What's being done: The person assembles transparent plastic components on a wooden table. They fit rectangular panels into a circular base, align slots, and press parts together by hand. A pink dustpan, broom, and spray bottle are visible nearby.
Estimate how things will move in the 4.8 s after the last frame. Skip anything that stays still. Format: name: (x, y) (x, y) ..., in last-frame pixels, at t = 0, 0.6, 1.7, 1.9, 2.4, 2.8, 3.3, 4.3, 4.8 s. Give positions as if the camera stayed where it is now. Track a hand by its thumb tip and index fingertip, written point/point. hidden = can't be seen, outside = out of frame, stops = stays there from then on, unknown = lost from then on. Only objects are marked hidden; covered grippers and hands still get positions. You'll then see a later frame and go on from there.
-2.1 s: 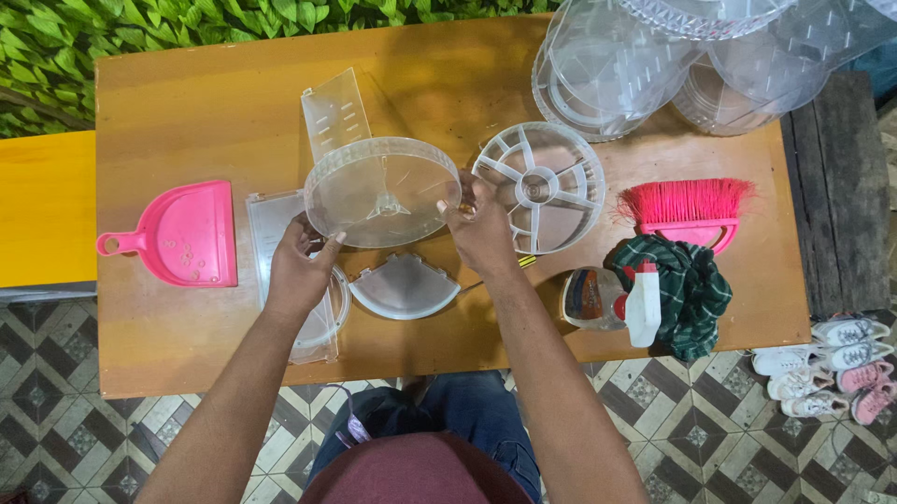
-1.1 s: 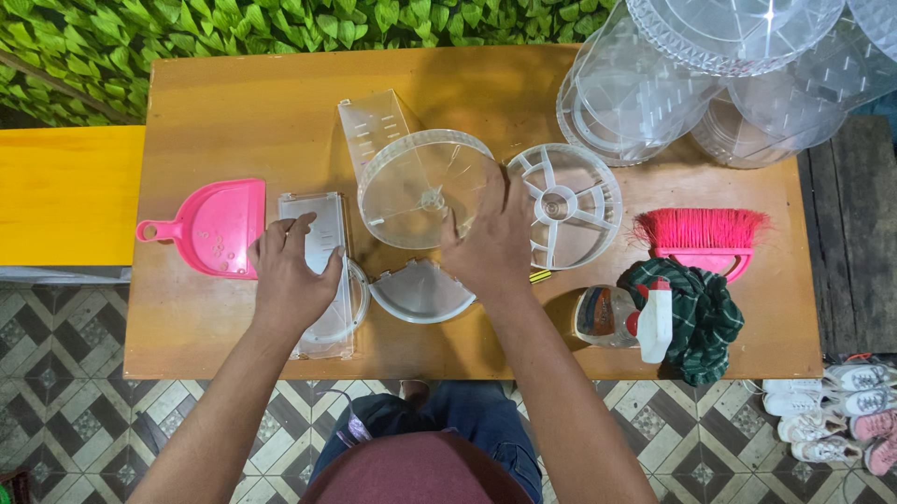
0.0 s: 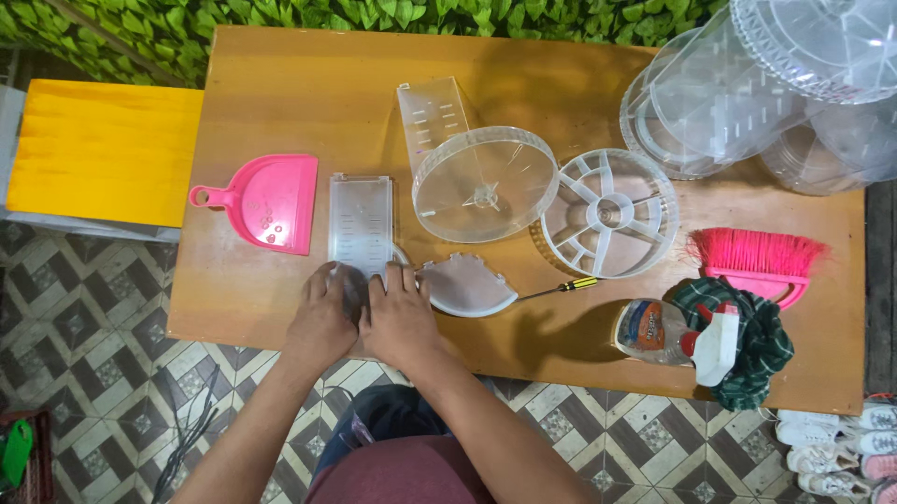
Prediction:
clear slotted rectangular panel: (362, 256) (360, 255) (359, 254) (355, 254) (303, 234) (243, 216) (245, 215) (462, 124) (531, 112)
clear slotted rectangular panel: hidden hidden hidden (379, 255) (357, 250) (364, 244) stops
left hand: (360, 308)/(346, 264) (345, 298)/(325, 253) (333, 292)/(332, 258) (334, 288)/(333, 259) (276, 263)/(288, 265) (217, 243)/(229, 248) (215, 244)/(233, 247) (415, 213)/(426, 219) (486, 183)/(497, 184)
right hand: (364, 312)/(375, 283) (355, 300)/(369, 269) (362, 266)/(382, 250) (377, 263)/(400, 252) (355, 234)/(355, 230) (289, 238)/(289, 235) (290, 238)/(300, 231) (475, 257)/(464, 257) (580, 159)/(566, 180)

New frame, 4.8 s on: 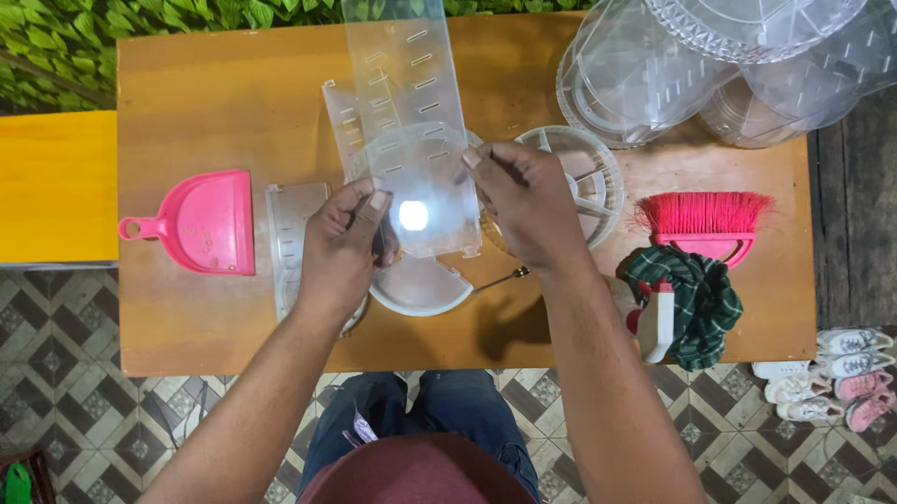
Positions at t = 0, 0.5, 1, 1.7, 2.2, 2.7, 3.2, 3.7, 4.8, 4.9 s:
round clear plastic base: (416, 182) (423, 182) (388, 209) (380, 238) (380, 228) (379, 228) (377, 234) (371, 251) (397, 222) (399, 222)
clear slotted panel with purple mark: (359, 133) (360, 124) (348, 128) (356, 152) (356, 141) (350, 143) (355, 142) (355, 135) (379, 112) (377, 113)
clear slotted rectangular panel: (412, 119) (481, 70) (475, 62) (414, 115) (423, 111) (430, 107) (429, 112) (426, 91) (473, 108) (469, 109)
left hand: (383, 196)/(398, 193) (400, 189)/(386, 125) (343, 212)/(342, 172) (345, 253)/(318, 228) (350, 241)/(334, 212) (332, 241)/(316, 207) (325, 244)/(310, 208) (303, 243)/(311, 233) (367, 250)/(317, 223) (372, 253)/(334, 221)
right hand: (468, 160)/(461, 181) (511, 85)/(510, 113) (499, 60)/(502, 75) (434, 148)/(444, 160) (438, 148)/(444, 159) (440, 152)/(446, 156) (442, 157)/(445, 168) (434, 169)/(438, 166) (461, 212)/(467, 204) (460, 214)/(466, 209)

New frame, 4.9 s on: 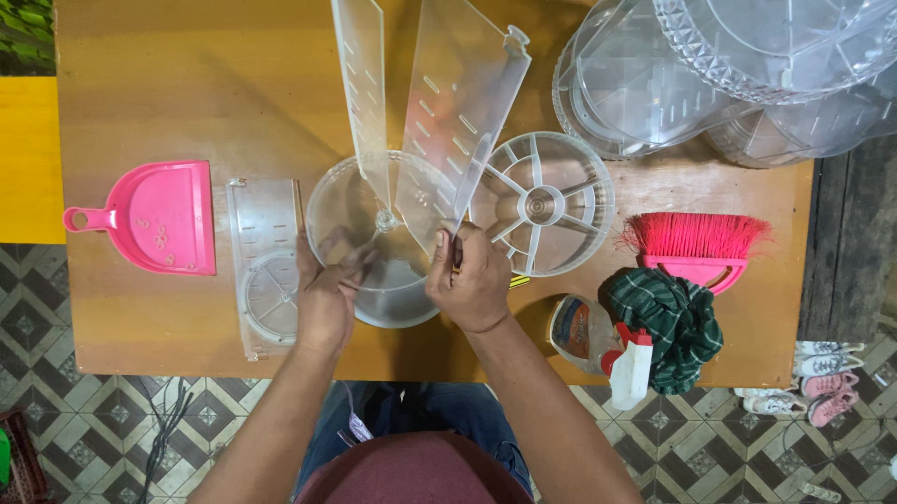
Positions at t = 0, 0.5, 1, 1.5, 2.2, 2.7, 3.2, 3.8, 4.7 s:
round clear plastic base: (383, 220) (388, 221) (391, 222) (392, 224) (355, 245) (353, 255) (362, 250) (364, 247) (322, 276)
clear slotted panel with purple mark: (364, 95) (346, 97) (334, 91) (381, 103) (296, 127) (299, 144) (335, 117) (337, 139) (401, 184)
clear slotted rectangular panel: (455, 119) (442, 110) (416, 118) (464, 102) (483, 123) (447, 148) (437, 165) stops
left hand: (348, 261)/(309, 222) (353, 272)/(329, 228) (355, 273)/(320, 230) (357, 274)/(322, 232) (319, 289)/(299, 250) (315, 300)/(292, 260) (320, 288)/(303, 252) (326, 307)/(287, 247) (248, 303)/(265, 258)
right hand: (441, 233)/(448, 229) (437, 219)/(444, 217) (424, 227)/(432, 227) (445, 217)/(452, 213) (484, 177)/(488, 179) (457, 205)/(465, 205) (383, 194)/(405, 182) (357, 231)/(381, 242) (422, 219)/(403, 241)

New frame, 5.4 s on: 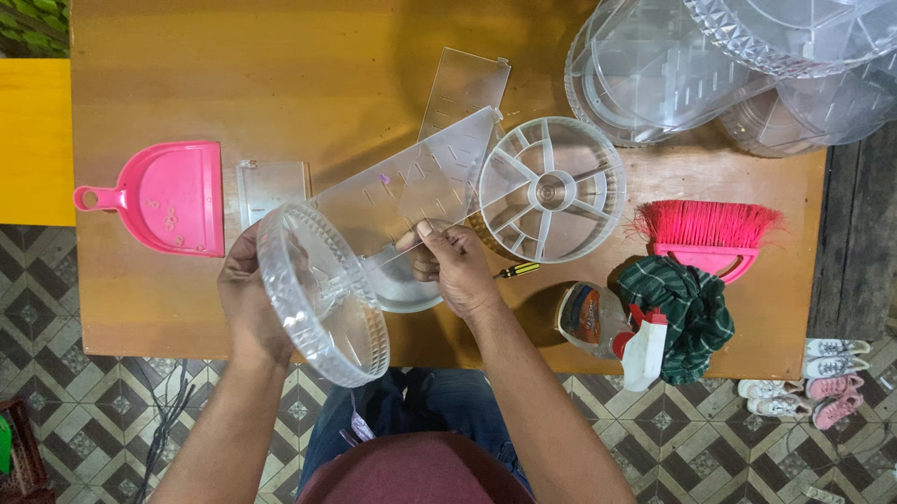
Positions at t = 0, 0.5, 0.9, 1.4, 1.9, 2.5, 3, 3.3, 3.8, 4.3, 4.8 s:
round clear plastic base: (324, 294) (325, 302) (322, 297) (332, 295) (352, 297) (346, 236) (347, 258) (340, 274) (321, 278) (331, 291) (329, 295)
clear slotted panel with purple mark: (408, 189) (399, 192) (393, 197) (398, 189) (389, 176) (328, 166) (318, 144) (264, 139) (216, 140) (236, 148) (248, 153)
clear slotted rectangular panel: (457, 136) (457, 136) (457, 136) (457, 136) (457, 136) (457, 136) (457, 136) (457, 136) (452, 137) (437, 133) (464, 115)
left hand: (294, 242)/(289, 226) (279, 242)/(264, 229) (273, 247)/(257, 237) (274, 247)/(257, 231) (254, 261)/(292, 222) (242, 253)/(260, 216) (250, 271)/(258, 214) (251, 251)/(271, 242) (231, 261)/(243, 250) (239, 269)/(254, 259) (238, 271)/(252, 259)
right hand: (424, 224)/(405, 248) (423, 220)/(407, 248) (411, 218)/(400, 248) (416, 214)/(404, 245) (401, 196)/(398, 226) (453, 194)/(431, 210) (417, 282)/(415, 250) (408, 297)/(398, 274) (450, 211)/(464, 213) (415, 214)/(465, 210) (448, 209)/(455, 223)

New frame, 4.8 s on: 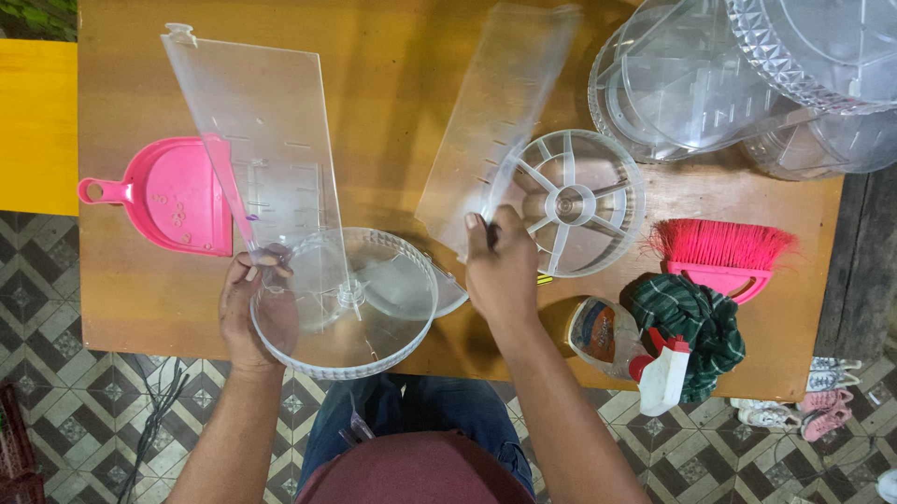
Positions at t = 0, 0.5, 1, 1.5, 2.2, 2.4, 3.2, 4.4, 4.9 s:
round clear plastic base: (343, 302) (358, 288) (370, 288) (367, 287) (369, 256) (373, 243) (385, 237) (400, 246) (400, 246)
clear slotted panel with purple mark: (266, 154) (293, 140) (300, 138) (310, 135) (343, 118) (349, 110) (378, 137) stops
clear slotted rectangular panel: (496, 129) (463, 149) (419, 167) (419, 180) (430, 119) (421, 106) (419, 106) (404, 96) (401, 93)
left hand: (252, 275)/(267, 263) (271, 264)/(280, 253) (284, 266)/(291, 252) (280, 262)/(287, 246) (295, 218)/(308, 208) (311, 217)/(316, 209) (326, 221)/(344, 211) (398, 272)/(412, 193) (407, 270)/(415, 188)
right hand: (469, 221)/(475, 234) (428, 294)/(441, 303) (415, 298)/(431, 305) (414, 304)/(428, 308) (417, 246)/(428, 246) (417, 219)/(429, 223) (402, 203)/(432, 231) (404, 220)/(420, 225) (404, 217)/(418, 221)

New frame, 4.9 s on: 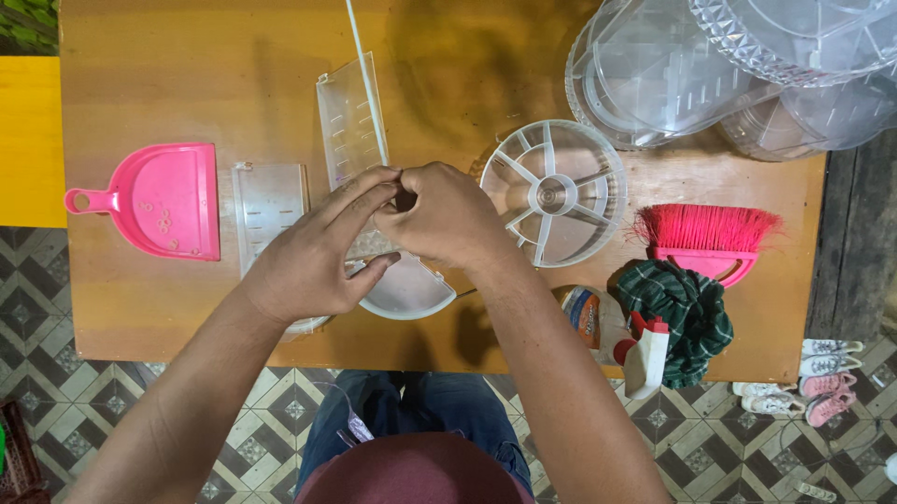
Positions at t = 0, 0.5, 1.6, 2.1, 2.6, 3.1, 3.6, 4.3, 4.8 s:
round clear plastic base: (381, 241) (380, 233) (385, 227) (388, 229) (391, 226) (393, 225) (390, 228) (415, 213) (415, 209)
clear slotted panel with purple mark: (350, 129) (346, 127) (345, 121) (350, 119) (359, 119) (369, 119) (359, 122) (336, 133) (325, 151)
clear slotted rectangular panel: (367, 87) (370, 81) (370, 79) (374, 76) (391, 70) (402, 70) (367, 77) (335, 99) (314, 111)
left hand: (390, 264)/(392, 183) (388, 257)/(389, 180) (381, 246)/(378, 171) (385, 251)/(380, 185) (384, 251)/(376, 205) (377, 244)/(376, 209) (377, 253)/(392, 206) (386, 234)/(389, 185) (393, 240)/(389, 189)
right hand: (384, 212)/(400, 216) (388, 204)/(395, 214) (395, 180)/(405, 208) (372, 148)/(402, 179) (384, 142)/(411, 162) (387, 147)/(408, 163) (374, 152)/(403, 170) (467, 240)/(466, 210) (428, 237)/(433, 223)

